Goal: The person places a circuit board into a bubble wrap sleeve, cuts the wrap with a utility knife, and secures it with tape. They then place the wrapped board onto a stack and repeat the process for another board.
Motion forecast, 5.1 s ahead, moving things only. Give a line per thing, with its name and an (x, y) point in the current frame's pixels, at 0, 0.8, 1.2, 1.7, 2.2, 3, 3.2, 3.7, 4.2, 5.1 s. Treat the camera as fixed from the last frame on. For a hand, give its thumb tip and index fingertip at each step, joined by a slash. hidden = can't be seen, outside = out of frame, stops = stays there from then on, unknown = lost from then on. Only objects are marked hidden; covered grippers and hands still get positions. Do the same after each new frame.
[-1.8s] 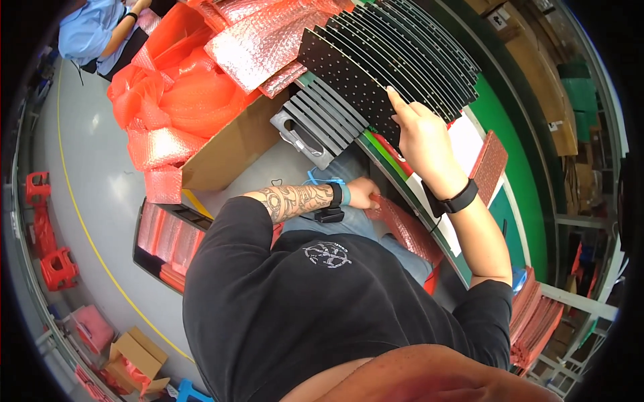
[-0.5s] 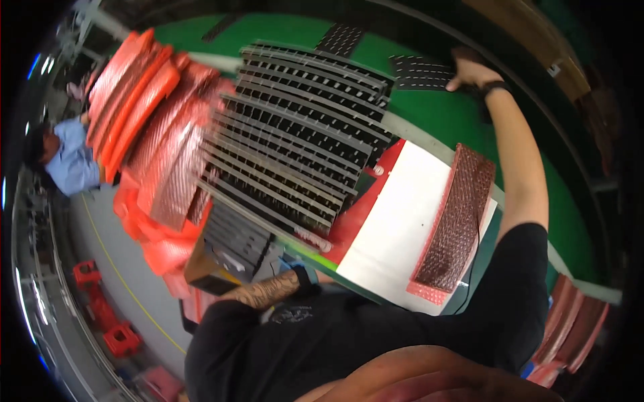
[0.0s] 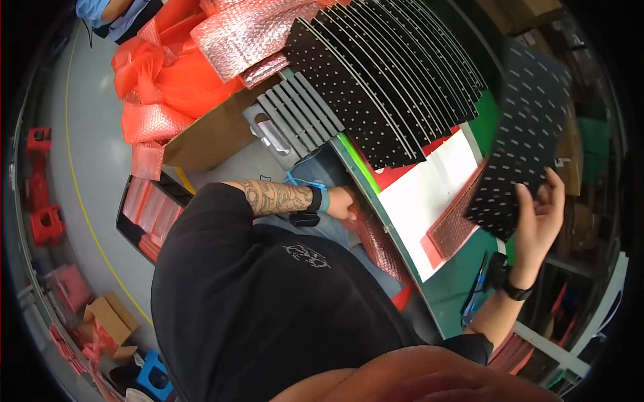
black perforated circuit board: (521, 136) (331, 90) (343, 108) (343, 108) (343, 108) hidden hidden hidden hidden hidden
black perforated circuit board: (449, 30) (449, 30) (449, 30) (477, 93) (530, 99) (326, 100) (327, 95) (346, 116) stops
pink bubble wrap sleeve: (376, 241) (382, 244) (369, 238) (373, 237) (376, 236) (381, 234) (381, 235) (382, 257) (350, 214) hidden
left hand: (355, 217)/(361, 208) (355, 220)/(354, 213) (349, 217)/(351, 211) (352, 215)/(363, 210) (353, 216)/(355, 208) (357, 216)/(357, 207) (356, 215)/(357, 207) (334, 231)/(346, 224) (331, 200)/(343, 187) (465, 327)/(492, 331)
right hand: (523, 181)/(541, 164) (360, 121)/(351, 73) (495, 85)/(494, 89) (477, 93)/(485, 104) (529, 140)/(547, 119) (370, 151)/(354, 100) (375, 151)/(361, 99) (348, 267)/(356, 250) (417, 313)/(418, 308) (482, 325)/(477, 330)

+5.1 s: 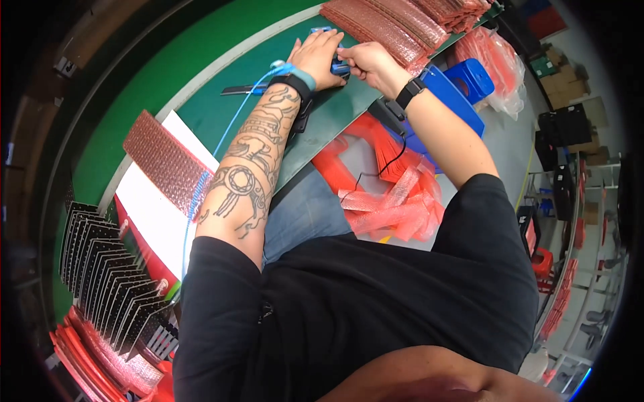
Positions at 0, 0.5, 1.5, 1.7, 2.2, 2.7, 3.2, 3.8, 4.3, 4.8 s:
bubble-wrapped circuit board pack: (166, 163) (166, 163) (166, 163) (166, 163) (171, 168) (179, 176) (185, 184) (181, 186) (181, 185) (184, 192)
left hand: (340, 77)/(341, 30) (343, 77)/(345, 34) (306, 185)/(292, 154) (242, 227)/(219, 210) (244, 228)/(217, 206) (250, 227)/(226, 206) (242, 228)/(232, 219) (242, 228)/(235, 223) (242, 228)/(235, 220) (242, 235)/(233, 224)
right hand: (336, 49)/(343, 57) (347, 62)/(354, 78) (338, 101)/(339, 112) (232, 159)/(233, 147) (209, 187)/(201, 154) (205, 184)/(205, 140) (217, 194)/(211, 148) (229, 205)/(196, 172) (228, 204)/(201, 170) (230, 211)/(207, 182)

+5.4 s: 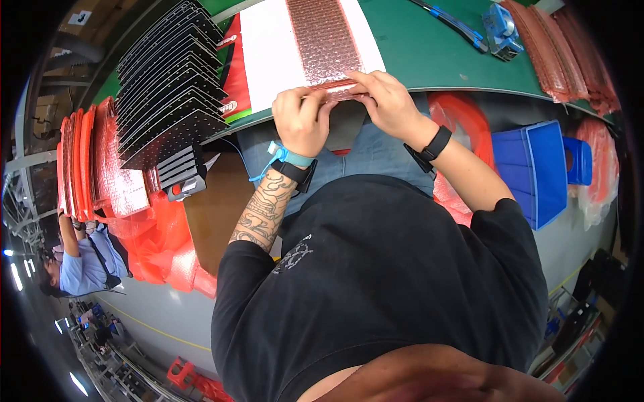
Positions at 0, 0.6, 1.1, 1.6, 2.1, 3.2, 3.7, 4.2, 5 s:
bubble-wrapped circuit board pack: (324, 40) (326, 41) (326, 28) (328, 30) (321, 17) (335, 34) (324, 38) (325, 17) (553, 50)
left hand: (335, 103)/(330, 90) (325, 102)/(322, 96) (344, 89)/(339, 85) (342, 82)/(332, 82) (346, 82)/(337, 78) (354, 64)/(334, 76) (320, 51)/(301, 58) (345, 27)/(341, 23) outside
right hand: (360, 96)/(350, 73) (362, 92)/(355, 71) (363, 77)/(360, 46) (363, 88)/(361, 85) (359, 75)/(358, 71) (378, 32)/(385, 38) (351, 63)/(362, 59) (366, 48)/(374, 34) (569, 78)/(573, 79)

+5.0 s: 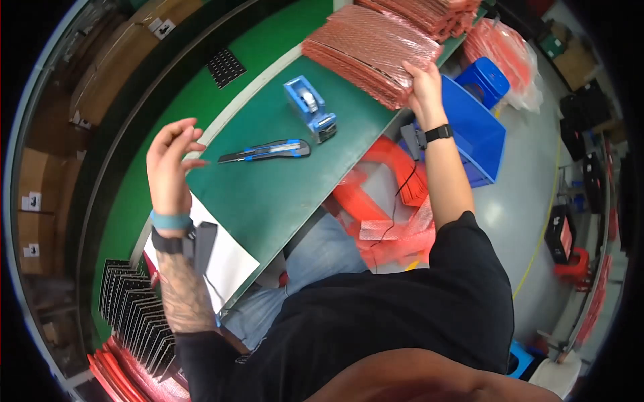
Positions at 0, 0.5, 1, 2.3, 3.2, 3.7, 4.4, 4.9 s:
black perforated circuit board: (225, 67) (230, 56) (234, 51) hidden (185, 307) (187, 272) stops
bubble-wrapped circuit board pack: (374, 45) (356, 49) (356, 51) (361, 60) stops
pink bubble wrap sleeve: hidden hidden hidden (357, 172) (337, 207) (311, 279) (337, 301) (306, 322)
left hand: (193, 123)/(195, 113) (245, 61)/(221, 62) (246, 55)/(223, 53) (158, 58)/(158, 60) (168, 302)/(165, 296) (222, 315)/(201, 305) (271, 358)/(264, 344) (284, 345)/(262, 333)
right hand: (407, 60)/(413, 52) (393, 70)/(416, 59) (394, 88)/(400, 64) (343, 176)/(343, 171) (325, 196)/(327, 186) (314, 310)/(300, 304) (480, 196)/(476, 193) outside

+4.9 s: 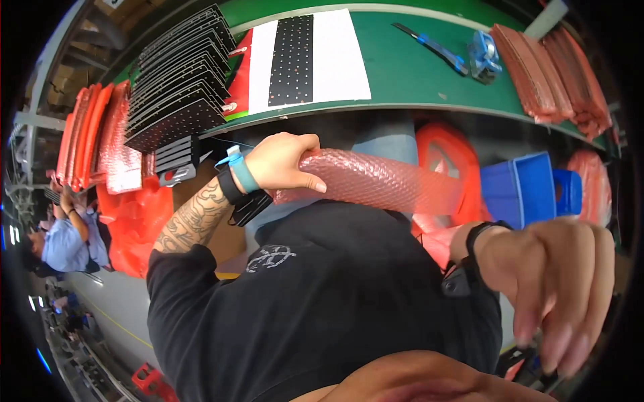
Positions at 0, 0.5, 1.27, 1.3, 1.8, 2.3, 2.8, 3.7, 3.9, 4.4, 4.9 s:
black perforated circuit board: (292, 59) (292, 59) (292, 59) (292, 59) (292, 59) (292, 59) (292, 59) (345, 22) (342, 86) (312, 100) (314, 105)
pink bubble wrap sleeve: (367, 181) (348, 152) (323, 137) (325, 139) (316, 63) (309, 74) (317, 139) (291, 109) (298, 99) (274, 72) (291, 132)
left hand: (320, 186)/(310, 157) (316, 150)/(316, 144) (276, 145)/(268, 138) (283, 148)/(274, 140) (317, 99)/(329, 89) (292, 77)/(302, 59) (299, 124)/(304, 108) (277, 105)/(295, 106) (290, 102)/(309, 102) (298, 113)/(313, 107) (288, 107)/(307, 101)
right hand: (539, 349)/(546, 353) (528, 177)/(514, 142) (382, 136)/(387, 134) (376, 134)/(380, 129) (306, 56)/(306, 60) (278, 9)/(278, 6) (371, 165)/(369, 168) outside (330, 38)/(339, 30) (299, 55)/(306, 48) (306, 62)/(313, 52)

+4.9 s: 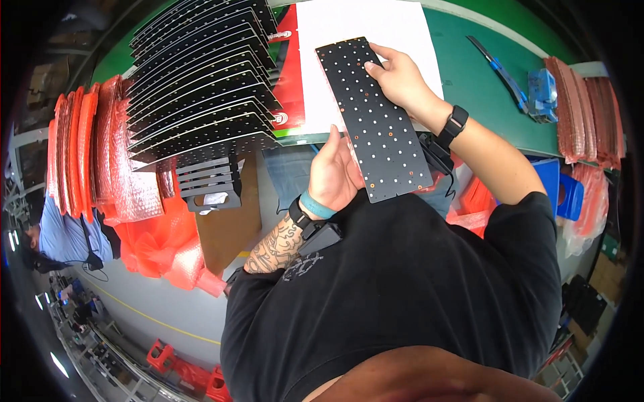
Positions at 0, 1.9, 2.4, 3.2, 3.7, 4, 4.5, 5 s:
black perforated circuit board: (372, 119) hidden hidden (480, 47) (444, 91) (434, 81) (437, 72) (397, 35)
pink bubble wrap sleeve: (351, 156) (495, 79) (473, 88) (472, 91) (420, 76) (408, 74) (407, 72) (383, 56)
left hand: (356, 133)/(376, 127) (479, 49)/(475, 40) (456, 49)/(450, 39) (443, 38)/(463, 38) (393, 74)/(429, 75) (394, 94)/(414, 95) (407, 110)/(418, 102) (399, 115)/(401, 93)

